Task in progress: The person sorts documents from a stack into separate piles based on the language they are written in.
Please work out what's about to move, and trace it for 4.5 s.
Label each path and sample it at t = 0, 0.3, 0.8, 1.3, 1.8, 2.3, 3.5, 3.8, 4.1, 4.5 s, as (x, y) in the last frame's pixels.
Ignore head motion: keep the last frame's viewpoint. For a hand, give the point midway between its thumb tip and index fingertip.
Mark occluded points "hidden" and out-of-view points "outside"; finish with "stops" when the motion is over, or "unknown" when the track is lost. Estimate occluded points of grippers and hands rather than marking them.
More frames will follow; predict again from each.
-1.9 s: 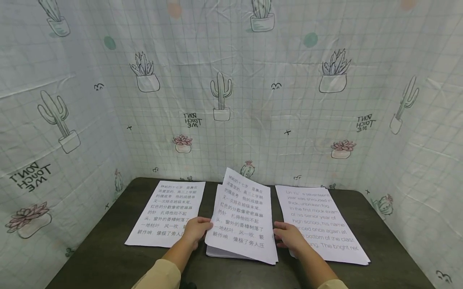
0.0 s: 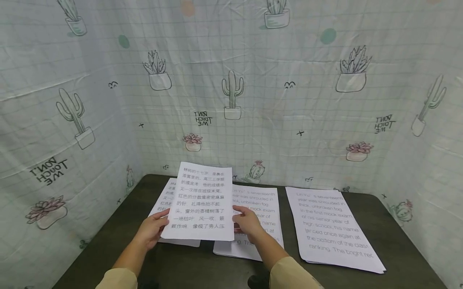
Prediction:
white sheet with large Chinese text: (202, 201) (194, 201) (184, 203) (181, 207) (181, 210) stops
left hand: (179, 214) (171, 215) (161, 215) (156, 217) (156, 217) (153, 213) (197, 204) (207, 205) (217, 206) (225, 208)
right hand: (241, 211) (232, 212) (222, 215) (216, 220) (214, 222) (213, 220) (247, 212) (257, 212) (272, 213) (285, 215)

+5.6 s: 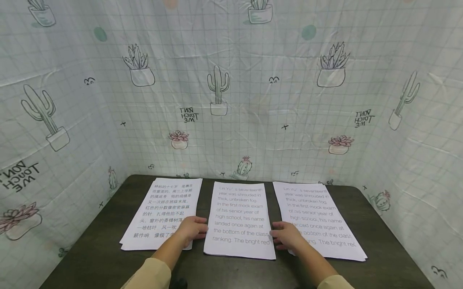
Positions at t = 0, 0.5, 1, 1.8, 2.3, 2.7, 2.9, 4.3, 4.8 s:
white sheet with English text: (239, 218) (240, 218) (240, 216) (236, 203) (236, 199) (242, 199) (246, 200) (289, 204) (304, 206)
left hand: (216, 224) (219, 225) (219, 225) (215, 219) (214, 211) (218, 208) (223, 208) (264, 211) (279, 211)
right hand: (279, 228) (276, 230) (277, 230) (274, 221) (276, 215) (282, 215) (287, 216) (334, 222) unknown

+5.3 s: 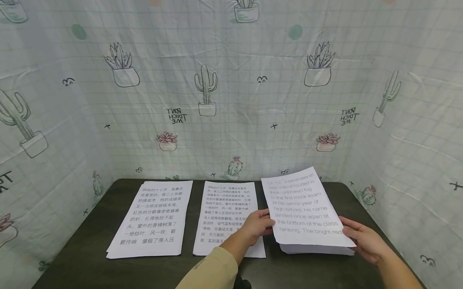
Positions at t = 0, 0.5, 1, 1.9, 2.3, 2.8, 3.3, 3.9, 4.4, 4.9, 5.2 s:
white sheet with English text: (302, 207) (305, 215) stops
left hand: (281, 216) (287, 223) (290, 225) (262, 216) (241, 211) (217, 209) (203, 210) (202, 218) (205, 223) (211, 226) (211, 226)
right hand: (343, 221) (347, 229) (348, 228) (335, 217) (317, 215) (296, 212) (279, 213) (272, 220) (270, 225) stops

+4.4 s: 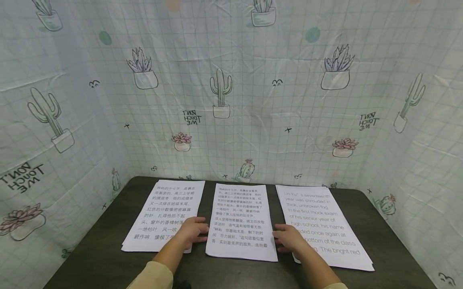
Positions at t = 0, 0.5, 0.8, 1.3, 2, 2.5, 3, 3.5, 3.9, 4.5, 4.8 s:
white sheet with dense Chinese text: (242, 220) (242, 220) (242, 220) (243, 218) (243, 211) (235, 207) (215, 206) (195, 206) (180, 206) (169, 206) (168, 210)
left hand: (215, 223) (221, 226) (221, 227) (221, 226) (222, 219) (212, 216) (192, 218) (172, 219) (157, 220) (145, 221) (143, 224)
right hand: (281, 229) (280, 229) (280, 230) (280, 231) (281, 224) (275, 219) (254, 217) (234, 214) (219, 213) (206, 217) (204, 219)

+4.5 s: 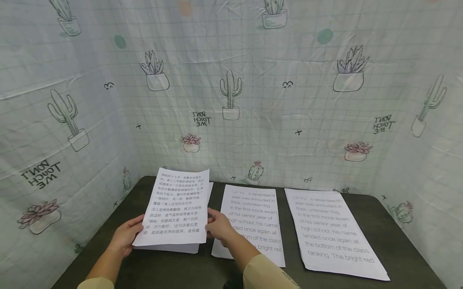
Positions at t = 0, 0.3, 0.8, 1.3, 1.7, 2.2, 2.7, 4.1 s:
white sheet with dense Chinese text: (177, 206) (176, 210) (176, 213) stops
left hand: (154, 220) (152, 223) (152, 223) (151, 223) (149, 219) (161, 213) (189, 211) (224, 217)
right hand: (214, 218) (212, 220) (212, 226) (210, 229) (209, 227) (210, 223) (224, 220) (289, 223)

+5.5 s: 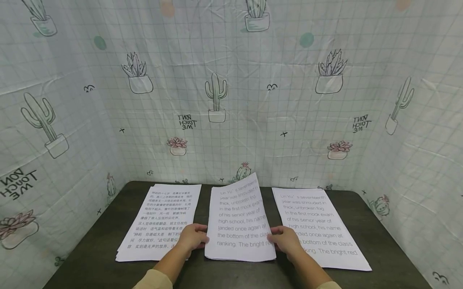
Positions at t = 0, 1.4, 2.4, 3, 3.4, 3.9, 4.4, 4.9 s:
white sheet with English text: (238, 219) (235, 206) (234, 202) (242, 204) (255, 203) (272, 202) (291, 207) (301, 210)
left hand: (216, 232) (213, 221) (211, 217) (219, 215) (231, 213) (248, 213) (265, 217) (276, 219)
right hand: (276, 233) (273, 222) (273, 222) (283, 217) (296, 218) (315, 219) (333, 224) (345, 226)

